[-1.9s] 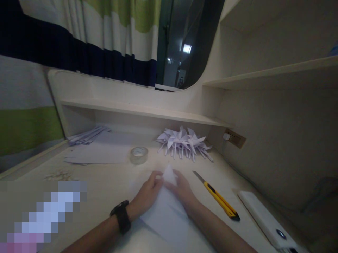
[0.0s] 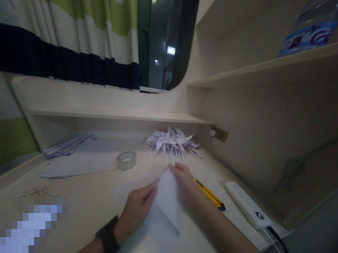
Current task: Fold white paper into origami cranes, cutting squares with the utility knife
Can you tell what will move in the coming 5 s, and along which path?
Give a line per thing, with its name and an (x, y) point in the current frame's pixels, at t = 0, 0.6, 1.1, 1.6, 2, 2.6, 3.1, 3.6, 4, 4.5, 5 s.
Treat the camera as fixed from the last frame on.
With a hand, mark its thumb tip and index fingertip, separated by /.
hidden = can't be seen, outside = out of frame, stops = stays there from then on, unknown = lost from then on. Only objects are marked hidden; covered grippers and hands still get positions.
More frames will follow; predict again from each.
folded white paper sheet: (165, 207) (158, 195) (155, 175) (152, 177) (153, 179) (154, 180) (154, 181) (155, 181) (152, 180) stops
left hand: (156, 189)/(162, 179) (158, 165)/(158, 158) (157, 153)/(159, 142) (153, 156)/(157, 144) (154, 156)/(158, 145) (155, 158)/(159, 146) (155, 158)/(159, 147) (156, 158)/(160, 147) (154, 156)/(157, 145) (154, 156)/(158, 146) (153, 151)/(153, 142)
right hand: (169, 165)/(169, 169) (159, 152)/(160, 156) (160, 137)/(159, 138) (161, 138)/(163, 138) (162, 138)/(163, 138) (162, 137)/(165, 139) (164, 136)/(165, 139) (166, 136)/(166, 139) (162, 138)/(163, 140) (164, 137)/(164, 139) (158, 140)/(159, 143)

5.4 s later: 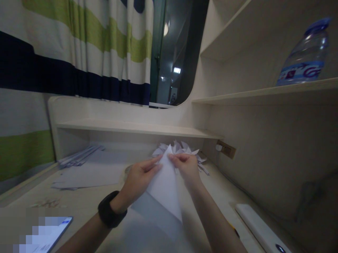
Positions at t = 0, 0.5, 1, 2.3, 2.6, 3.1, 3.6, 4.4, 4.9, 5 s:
folded white paper sheet: (162, 194) (160, 193) (159, 183) (152, 175) (147, 189) (142, 185) (154, 180) (158, 200) (169, 198) (170, 195)
left hand: (162, 165)/(163, 156) (157, 162)/(159, 154) (153, 160)/(154, 151) (149, 151)/(146, 144) (147, 152)/(149, 157) (133, 144)/(133, 148) (145, 149)/(146, 153) (158, 180)/(157, 187) (145, 179)/(139, 188) (138, 176)/(134, 184)
right hand: (169, 155)/(168, 160) (167, 156)/(166, 165) (164, 158)/(164, 167) (161, 163)/(163, 171) (154, 173)/(160, 184) (174, 184)/(177, 192) (160, 168)/(164, 175) (166, 182)/(162, 187) (178, 179)/(179, 185) (181, 178)/(181, 183)

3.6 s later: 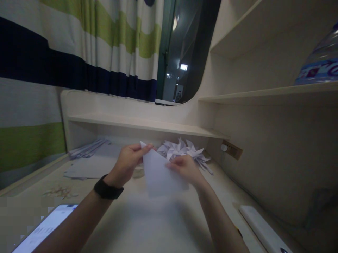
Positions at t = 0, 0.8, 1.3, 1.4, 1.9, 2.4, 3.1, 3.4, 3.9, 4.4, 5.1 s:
folded white paper sheet: (160, 176) (163, 195) (174, 194) (175, 191) (167, 194) (169, 197) (166, 193) (170, 191) (166, 166) (170, 175) (167, 198)
left hand: (152, 145)/(153, 149) (163, 176)/(163, 182) (151, 174)/(146, 182) (144, 171)/(140, 178) (164, 175)/(160, 182) (157, 173)/(156, 181) (152, 171)/(150, 179) (144, 160)/(143, 167) (164, 160)/(165, 164) (160, 165)/(162, 166) (152, 188)/(152, 189)
right hand: (166, 164)/(169, 171) (171, 179)/(167, 183) (183, 176)/(184, 182) (186, 175)/(186, 180) (178, 177)/(171, 181) (183, 181)/(178, 187) (180, 177)/(184, 182) (189, 174)/(189, 179) (180, 152)/(189, 137) (174, 171)/(173, 173) (172, 192)/(169, 189)

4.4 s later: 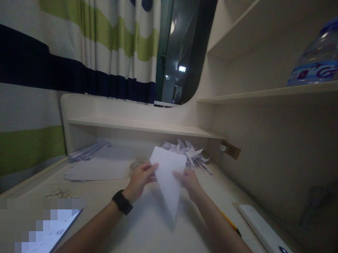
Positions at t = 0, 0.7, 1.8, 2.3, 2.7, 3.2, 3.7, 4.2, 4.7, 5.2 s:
folded white paper sheet: (169, 176) (167, 199) (159, 197) (151, 200) (150, 204) (152, 213) (154, 218) (156, 221) (156, 219) (158, 231)
left hand: (160, 166)/(161, 167) (151, 189)/(152, 190) (150, 177)/(154, 182) (151, 181)/(153, 183) (153, 183)/(155, 188) (158, 189)/(159, 189) (161, 197)/(159, 202) (163, 203)/(162, 206) (162, 198)/(160, 202) (159, 189)/(158, 197)
right hand: (173, 172)/(172, 174) (171, 193)/(168, 189) (171, 193)/(164, 185) (163, 192)/(161, 196) (161, 205)/(160, 209) (160, 201)/(162, 206) (165, 189)/(168, 196) (169, 185)/(170, 192) (167, 186)/(168, 193) (161, 200)/(162, 204)

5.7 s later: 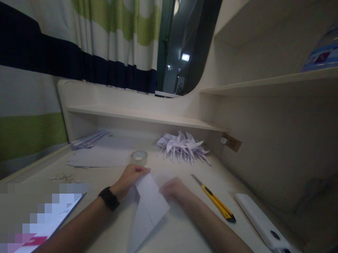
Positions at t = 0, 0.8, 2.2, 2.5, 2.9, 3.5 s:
folded white paper sheet: (149, 207) (160, 193) (165, 200) (167, 211) (163, 209) (160, 202)
left hand: (153, 169)/(149, 177) (151, 167)/(151, 169) (157, 184)/(153, 191) (160, 193)/(155, 198) (155, 192)/(152, 195) (152, 185)/(149, 190)
right hand: (161, 193)/(161, 195) (165, 181)/(167, 184) (168, 182)/(168, 182) (166, 191)/(166, 191) (171, 193)/(170, 193) (168, 180)/(170, 187)

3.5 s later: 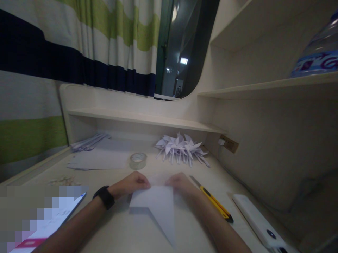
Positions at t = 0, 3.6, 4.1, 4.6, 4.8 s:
folded white paper sheet: (160, 204) (167, 193) stops

